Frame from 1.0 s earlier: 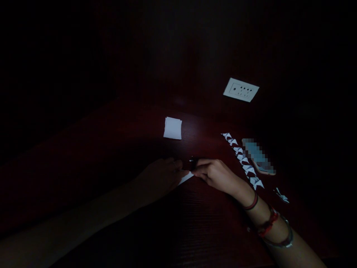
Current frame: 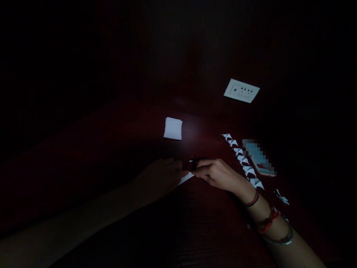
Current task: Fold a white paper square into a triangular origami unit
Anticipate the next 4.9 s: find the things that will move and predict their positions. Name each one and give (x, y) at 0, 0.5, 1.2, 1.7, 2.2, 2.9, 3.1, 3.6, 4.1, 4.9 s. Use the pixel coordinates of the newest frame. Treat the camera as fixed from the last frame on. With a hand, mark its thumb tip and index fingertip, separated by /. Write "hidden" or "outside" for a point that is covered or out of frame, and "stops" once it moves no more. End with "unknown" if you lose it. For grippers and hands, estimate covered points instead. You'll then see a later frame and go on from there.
left hand: (180, 178)/(187, 175) (180, 178)/(188, 174) (180, 178)/(186, 175) (176, 181)/(185, 177) (175, 181)/(183, 177) (174, 179)/(181, 177) (173, 179)/(179, 177) (174, 182)/(181, 179) (174, 182)/(182, 178) (174, 183)/(187, 176)
right hand: (199, 175)/(194, 179) (199, 176)/(192, 178) (198, 172)/(192, 172) (191, 172)/(193, 174) (189, 175)/(191, 174) (189, 173)/(192, 172) (191, 170)/(193, 171) (189, 177)/(192, 177) (191, 173)/(192, 174) (181, 180)/(189, 171)

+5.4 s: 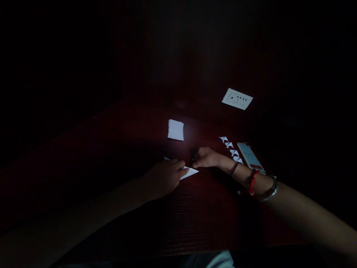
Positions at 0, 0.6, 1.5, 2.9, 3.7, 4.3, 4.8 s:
right hand: (195, 167)/(197, 167) (195, 172)/(198, 172) (195, 170)/(196, 172) (191, 174)/(196, 172) unknown

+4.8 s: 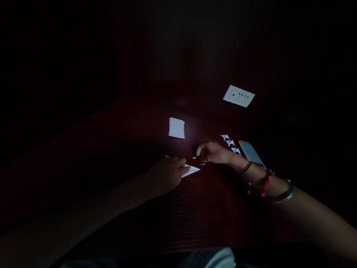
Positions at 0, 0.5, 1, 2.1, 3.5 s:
right hand: (202, 160)/(198, 159) (199, 165)/(196, 167) (197, 169)/(199, 169) (203, 159)/(199, 160) (201, 162)/(201, 163)

